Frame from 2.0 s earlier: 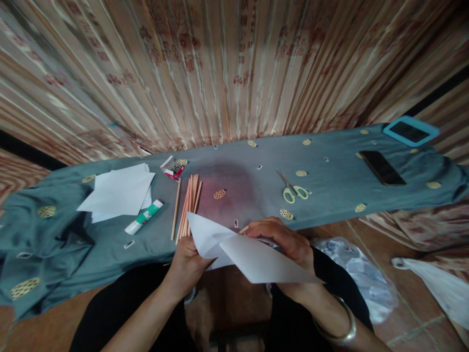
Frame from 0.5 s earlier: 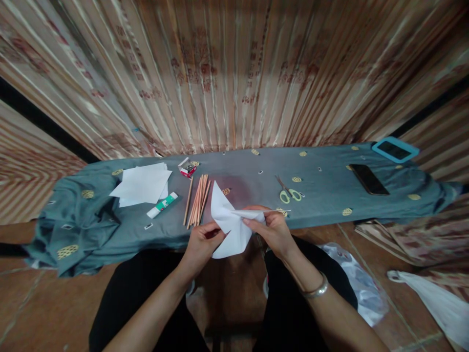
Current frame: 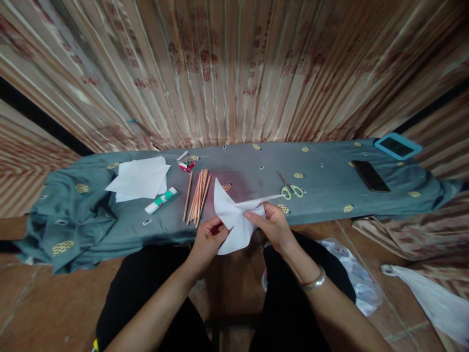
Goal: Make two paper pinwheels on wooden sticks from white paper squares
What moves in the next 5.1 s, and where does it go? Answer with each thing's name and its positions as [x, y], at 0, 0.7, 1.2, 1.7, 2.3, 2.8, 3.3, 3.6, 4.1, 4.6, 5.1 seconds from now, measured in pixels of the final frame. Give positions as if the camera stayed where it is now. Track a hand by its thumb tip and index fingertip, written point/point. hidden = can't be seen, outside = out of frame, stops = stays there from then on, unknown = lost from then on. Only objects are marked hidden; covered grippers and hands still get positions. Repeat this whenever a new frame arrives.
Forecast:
white paper pinwheel on wooden stick: [239, 213] [239, 214] [236, 220] [232, 222] stops
left hand: [239, 230]/[237, 221] [239, 228]/[236, 226] [237, 235]/[233, 235] [222, 233]/[228, 236] [233, 234]/[232, 233] stops
right hand: [244, 214]/[246, 211] [243, 216]/[245, 213] [238, 221]/[241, 215] [235, 221]/[235, 218] [235, 218]/[232, 216] [236, 218]/[235, 218] [236, 217]/[235, 218] [237, 217]/[233, 218] [237, 217]/[234, 217] [236, 217]/[232, 217] [234, 217]/[233, 213]

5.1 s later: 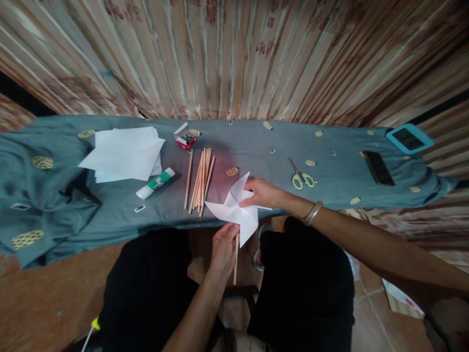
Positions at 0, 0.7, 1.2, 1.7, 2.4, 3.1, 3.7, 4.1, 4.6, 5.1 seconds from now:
white paper pinwheel on wooden stick: [238, 207] [237, 207] [237, 207] [237, 206] [239, 207] [243, 207] [244, 144] [256, 129] [274, 155] [284, 174]
left hand: [244, 224]/[239, 223] [243, 225]/[240, 225] [244, 224]/[241, 226] [244, 223]/[241, 225] [244, 224]/[242, 224] [248, 229]/[236, 215] [256, 179]/[246, 169] [258, 190]/[251, 182] [261, 211]/[255, 203] [263, 223]/[260, 216]
right hand: [241, 205]/[239, 200] [240, 205]/[246, 196] [239, 205]/[248, 197] [238, 204]/[249, 196] [241, 204]/[248, 197] [276, 194]/[277, 172] [234, 220]/[235, 227] [245, 204]/[246, 214] [311, 172]/[309, 164] [311, 180]/[306, 176]

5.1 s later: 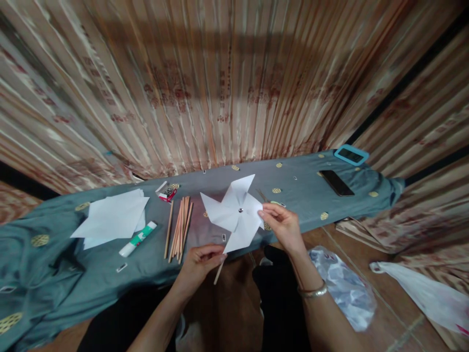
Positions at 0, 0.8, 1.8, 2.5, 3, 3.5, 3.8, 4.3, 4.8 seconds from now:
white paper pinwheel on wooden stick: [240, 211] [245, 224] [245, 223] [240, 220] [238, 216] [240, 214] [246, 221] [248, 221] [245, 217]
right hand: [259, 212]/[259, 209] [255, 223]/[256, 216] [251, 224]/[252, 219] [244, 221]/[244, 215] [252, 213]/[249, 217] [251, 215]/[248, 217] [250, 221]/[250, 215] [252, 221]/[249, 217] [248, 216]/[246, 212]

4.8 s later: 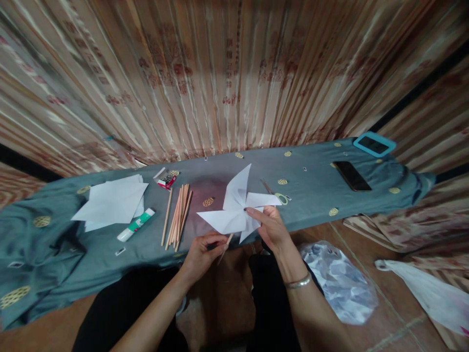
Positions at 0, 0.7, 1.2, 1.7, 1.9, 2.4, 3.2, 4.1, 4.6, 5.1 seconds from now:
white paper pinwheel on wooden stick: [243, 209] [237, 203] [233, 195] [247, 209] [249, 211] [250, 208] [252, 209] [254, 209] [252, 208] [250, 208]
left hand: [228, 246]/[231, 245] [233, 242]/[234, 241] [230, 236]/[229, 233] [228, 247]/[228, 245] [228, 247]/[229, 245] [232, 244]/[232, 244] [234, 244]/[234, 247] [236, 244]/[236, 248] [240, 246]/[240, 248] [245, 246]/[247, 246]
right hand: [246, 210]/[244, 205] [240, 202]/[240, 202] [259, 195]/[256, 194] [256, 207]/[262, 187] [253, 208]/[260, 189] [258, 204]/[270, 186] [256, 207]/[264, 193] [257, 207]/[263, 192] [256, 205]/[259, 197] [255, 205]/[259, 203]

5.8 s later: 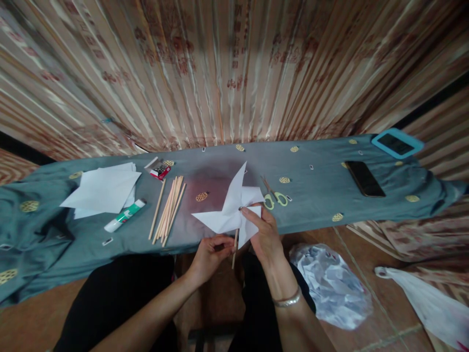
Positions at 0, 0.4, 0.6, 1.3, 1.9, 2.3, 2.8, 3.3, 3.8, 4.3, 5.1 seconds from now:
white paper pinwheel on wooden stick: [239, 209] [238, 210] [237, 209] [249, 206] [252, 218] [251, 220] [250, 215] [244, 211] [243, 209] [247, 208] [252, 225]
left hand: [236, 248]/[238, 249] [236, 248]/[238, 248] [235, 247]/[237, 247] [227, 247]/[226, 246] [219, 248]/[221, 247] [219, 250]/[220, 249] [225, 254]/[228, 252] [228, 251]/[233, 249] [229, 249]/[233, 247] [224, 248]/[224, 247] [220, 254]/[221, 255]
right hand: [243, 209]/[250, 212] [242, 210]/[249, 212] [242, 209]/[249, 211] [274, 202]/[285, 184] [262, 217]/[271, 191] [255, 220]/[264, 195] [253, 215]/[260, 201] [248, 210]/[254, 200] [247, 210]/[249, 204] [276, 206]/[288, 190] [257, 222]/[266, 197]

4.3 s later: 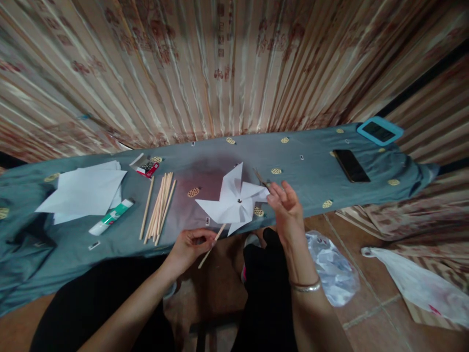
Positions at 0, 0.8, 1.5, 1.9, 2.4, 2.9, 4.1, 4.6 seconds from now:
white paper pinwheel on wooden stick: [239, 201] [245, 217] [245, 216] [246, 215] [240, 205] [233, 196] [225, 193] [225, 189]
left hand: [218, 242]/[218, 241] [214, 248]/[216, 250] [216, 251]/[219, 250] [218, 251]/[220, 250] [220, 251]/[220, 247] [222, 247]/[221, 241] [224, 237]/[222, 231] [215, 237]/[214, 230]
right hand: [267, 196]/[279, 180] [249, 214]/[257, 188] [249, 214]/[256, 192] [249, 213]/[256, 192] [266, 207]/[264, 186] [279, 197]/[263, 186] [230, 209]/[236, 209] [255, 202]/[262, 188]

